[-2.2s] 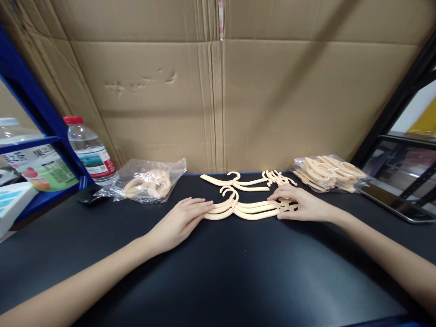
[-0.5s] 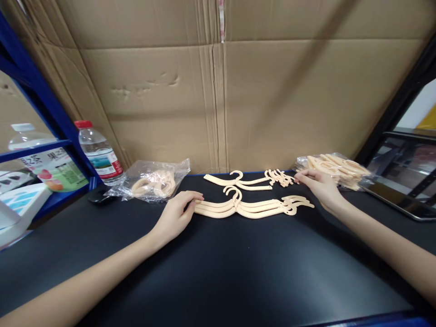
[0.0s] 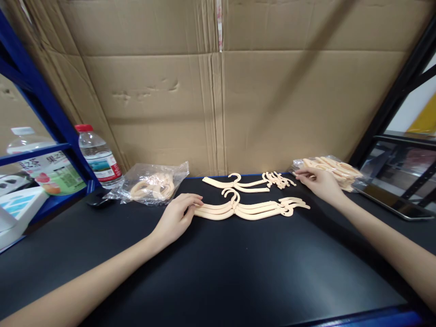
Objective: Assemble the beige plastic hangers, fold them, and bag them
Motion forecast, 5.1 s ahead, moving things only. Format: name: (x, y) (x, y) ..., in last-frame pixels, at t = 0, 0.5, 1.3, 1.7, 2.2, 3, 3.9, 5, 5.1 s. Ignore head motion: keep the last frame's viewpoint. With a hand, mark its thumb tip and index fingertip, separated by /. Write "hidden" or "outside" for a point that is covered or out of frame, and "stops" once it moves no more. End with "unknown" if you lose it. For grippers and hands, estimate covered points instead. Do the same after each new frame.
beige plastic hanger: (233, 186) (233, 186) (235, 186) (230, 165) (229, 192) (232, 196) (231, 195) (226, 184) (227, 185)
beige hanger end piece: hidden hidden (289, 176) (289, 170) (276, 176) (281, 187) (283, 184) (296, 178) (293, 185)
left hand: (195, 204)/(203, 206) (195, 202)/(204, 200) (221, 186)/(220, 182) (213, 177)/(213, 177) (211, 205)/(217, 201) (214, 207)/(219, 203) (213, 208)/(218, 204) (209, 202)/(214, 198) (208, 202)/(213, 199)
right hand: (298, 176)/(295, 176) (294, 185)/(291, 184) (301, 179)/(294, 175) (301, 171)/(301, 171) (275, 191)/(278, 190) (276, 199)/(278, 199) (272, 201)/(277, 198) (295, 178)/(292, 177) (296, 183)/(295, 183)

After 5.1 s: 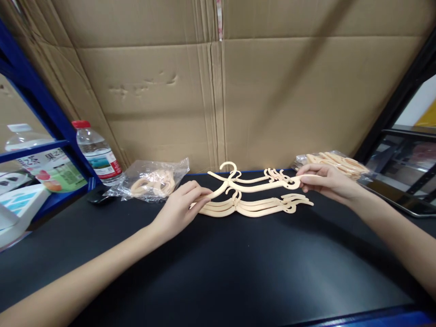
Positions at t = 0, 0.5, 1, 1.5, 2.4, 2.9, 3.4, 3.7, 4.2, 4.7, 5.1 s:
beige plastic hanger: (228, 182) (237, 214) (237, 209) stops
beige plastic hanger: (236, 180) (236, 180) (236, 180) (236, 180) (236, 180) (236, 180) (236, 180) (236, 180) (236, 180) (239, 178) (237, 162)
beige hanger end piece: (297, 181) (297, 212) (294, 207) (296, 209) (286, 211) (286, 208) (291, 208) stops
left hand: (209, 198)/(213, 196) (215, 222)/(215, 225) (214, 216)/(216, 217) (210, 213)/(215, 210) (211, 218)/(214, 215) (210, 214)/(215, 210) (210, 217)/(216, 211) (208, 209)/(213, 203) (220, 179)/(224, 176) (229, 179)/(230, 174) (222, 166)/(222, 167)
right hand: (300, 179)/(298, 179) (301, 210)/(300, 208) (296, 205)/(296, 204) (290, 183)/(294, 185) (270, 219)/(270, 214) (269, 217)/(270, 211) (272, 204)/(274, 204) (280, 186)/(279, 188) (296, 176)/(290, 175) unknown

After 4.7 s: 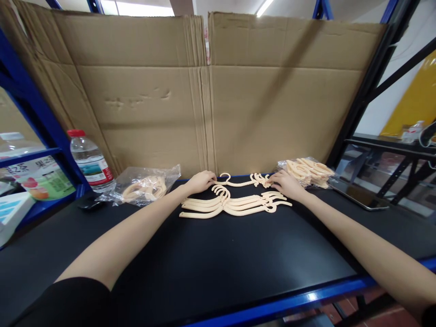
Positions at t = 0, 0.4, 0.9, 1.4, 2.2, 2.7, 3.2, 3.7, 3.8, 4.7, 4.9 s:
beige plastic hanger: (226, 183) (224, 167) (217, 185) (218, 194) (217, 197) (219, 198) (217, 195) (218, 197) stops
beige hanger end piece: hidden (275, 172) (264, 181) (263, 178) (265, 185) (263, 185) (268, 180) (266, 183) (264, 185) stops
left hand: (218, 183)/(218, 179) (211, 172)/(211, 172) (203, 204)/(203, 201) (205, 207)/(207, 202) (204, 207)/(206, 204) (204, 208)/(207, 204) (204, 207)/(206, 203) (204, 208)/(207, 204) stops

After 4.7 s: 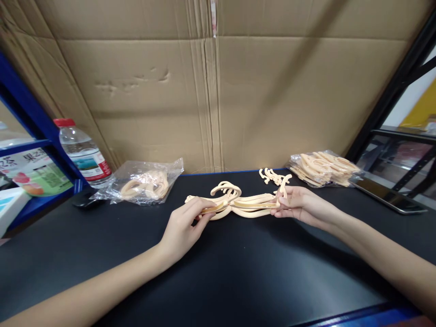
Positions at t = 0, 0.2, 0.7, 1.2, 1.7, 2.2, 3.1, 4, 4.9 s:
beige plastic hanger: (232, 210) (232, 210) (232, 210) (232, 210) (232, 210) (232, 210) (233, 198) (239, 196) (239, 196)
beige plastic hanger: (228, 201) (228, 200) (228, 199) (225, 194) (211, 175) (229, 214) (232, 203) (235, 201) (240, 200)
stack of beige plastic hangers: (234, 203) (234, 203) (234, 203) (234, 203) (234, 203) (234, 203) (235, 192) (240, 190) (240, 190)
beige hanger end piece: (283, 187) (282, 188) (287, 185) (290, 185) (285, 181) (290, 215) (284, 200) (294, 197) (294, 197)
left hand: (211, 212)/(217, 209) (211, 212)/(216, 210) (211, 212)/(216, 208) (211, 213)/(216, 208) (200, 198)/(204, 194) (207, 225)/(209, 226) (203, 214)/(215, 210) (205, 215)/(217, 209) (213, 209)/(217, 192)
right hand: (276, 200)/(280, 201) (276, 199)/(280, 201) (276, 198)/(282, 198) (276, 195)/(281, 196) (294, 178)/(289, 177) (293, 211)/(293, 209) (286, 197)/(287, 199) (293, 183)/(288, 184) (268, 205)/(260, 187)

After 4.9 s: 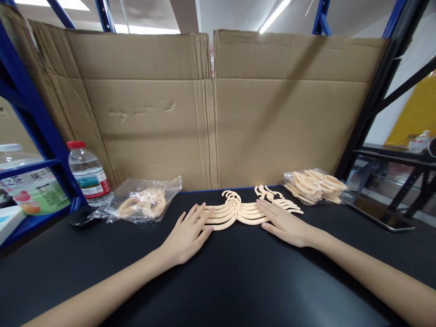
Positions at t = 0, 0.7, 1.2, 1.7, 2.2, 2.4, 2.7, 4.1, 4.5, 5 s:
beige plastic hanger: (236, 218) (236, 218) (236, 218) (236, 219) (235, 220) (235, 223) (247, 216) (254, 224) (255, 220) (257, 208)
beige hanger end piece: (292, 212) (292, 212) (292, 212) (295, 216) (298, 220) (299, 221) (302, 224) (297, 221) (304, 231) (316, 239)
beige hanger end piece: hidden (271, 192) (272, 187) (221, 213) (192, 224) (187, 224) (188, 218) (193, 223) (183, 227) (187, 220)
left hand: (210, 229)/(214, 210) (213, 257)/(229, 254) (210, 258)/(227, 255) (226, 249)/(224, 230) (210, 232)/(203, 234) (208, 230)/(203, 230) (208, 226)/(202, 227) (208, 240)/(199, 238) (209, 235)/(198, 236) (224, 265)/(216, 269)
right hand: (263, 224)/(255, 205) (273, 194)/(274, 193) (273, 187)/(274, 185) (225, 220)/(225, 220) (239, 224)/(242, 223) (245, 227)/(249, 227) (252, 218)/(256, 216) (259, 227)/(251, 226) (258, 224)/(255, 227) (259, 209)/(261, 209)

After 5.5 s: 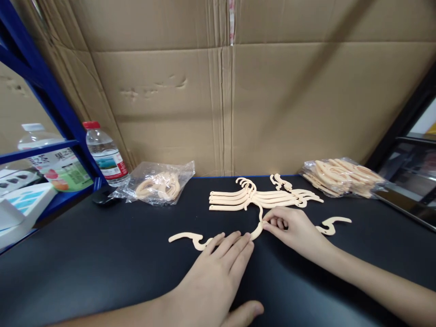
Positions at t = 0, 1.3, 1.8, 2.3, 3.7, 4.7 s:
beige plastic hanger: (250, 201) (258, 199) (257, 198) (257, 198) (257, 198) (251, 195)
beige plastic hanger: (262, 224) (257, 210) stops
beige hanger end piece: (332, 224) (358, 229) (326, 219) (327, 213) stops
beige hanger end piece: (192, 240) (181, 233) (194, 224) stops
beige hanger end piece: hidden hidden hidden hidden (295, 167) (211, 215)
left hand: (261, 311)/(257, 246) (244, 234)/(242, 205) (232, 262)/(239, 227) (234, 271)/(254, 260) (251, 270)/(269, 267) (237, 222)/(230, 225)
right hand: (264, 224)/(264, 227) (274, 211)/(270, 192) (314, 215)/(314, 218) (316, 204)/(311, 204) (298, 163)/(295, 166) (266, 201)/(268, 203)

